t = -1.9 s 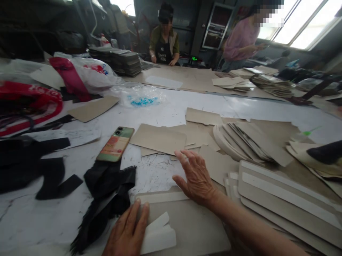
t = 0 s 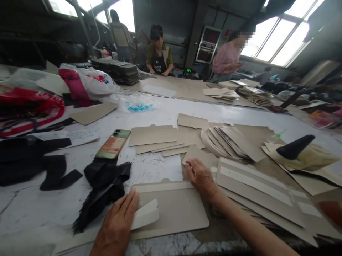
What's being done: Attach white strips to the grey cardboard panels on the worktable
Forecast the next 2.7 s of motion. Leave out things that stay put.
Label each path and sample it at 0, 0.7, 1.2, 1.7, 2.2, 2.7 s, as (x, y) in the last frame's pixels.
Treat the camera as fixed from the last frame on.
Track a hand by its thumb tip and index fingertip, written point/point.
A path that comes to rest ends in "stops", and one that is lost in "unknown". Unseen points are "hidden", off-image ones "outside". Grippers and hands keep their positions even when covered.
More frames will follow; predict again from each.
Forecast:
bundle of white strips: (120, 225) (116, 228) (113, 230) (128, 221) (115, 229) (113, 229)
right hand: (187, 167)/(187, 165) (191, 181)/(195, 186) (192, 181)/(196, 185) (162, 215)/(167, 189) (167, 212)/(167, 190) (152, 207)/(142, 193)

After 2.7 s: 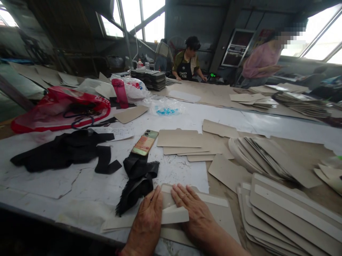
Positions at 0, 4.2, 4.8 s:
bundle of white strips: (147, 219) hidden (140, 238)
white strip with small holes: hidden outside (192, 223)
right hand: (180, 209)/(170, 193) outside (185, 211)/(188, 218)

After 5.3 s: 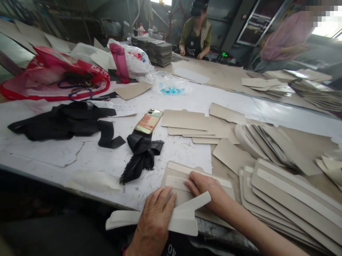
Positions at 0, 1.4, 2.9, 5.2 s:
right hand: (188, 182)/(193, 187) (187, 181)/(191, 184) (186, 181)/(189, 183) (230, 197)/(228, 195)

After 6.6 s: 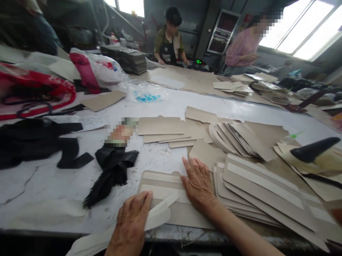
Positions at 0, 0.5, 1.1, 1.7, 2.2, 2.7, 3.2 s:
grey cardboard panel with tab: (175, 200) (175, 200) (173, 198) (175, 202) (231, 189) (261, 188) (267, 195)
bundle of white strips: (128, 229) (112, 206) (129, 189) (125, 191) (182, 174) (223, 159) (218, 155)
narrow white strip: (174, 179) (174, 179) (175, 178) (177, 180) (232, 170) (263, 169) (266, 178)
white strip with small holes: (175, 196) (175, 196) (174, 194) (178, 198) (234, 187) (265, 185) (267, 192)
left hand: (136, 214)/(151, 192) (126, 196)/(134, 193) (139, 189)/(140, 181) (144, 188)/(139, 188) (203, 172)/(197, 168) (242, 165)/(232, 167) (231, 158)/(220, 163)
right hand: (184, 174)/(184, 159) (137, 174)/(138, 158) (214, 211)/(214, 200) (219, 212)/(220, 211) (284, 209)/(280, 207) (324, 211)/(318, 210) (307, 183)/(299, 183)

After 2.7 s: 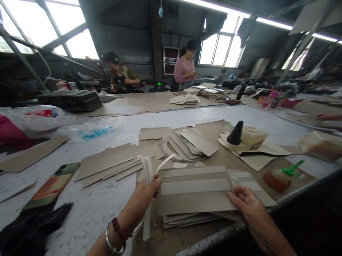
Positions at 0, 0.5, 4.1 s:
grey cardboard panel with tab: (196, 191) (209, 193) (205, 197)
bundle of white strips: (149, 179) (155, 174) (155, 188)
narrow white strip: (193, 171) (204, 176) (201, 176)
white strip with small holes: (196, 186) (208, 190) (205, 190)
left hand: (163, 178)/(163, 182) (162, 173)/(163, 179) (162, 186)/(165, 187)
right hand: (229, 192)/(234, 191) (223, 169)/(223, 171) (248, 180)/(251, 180)

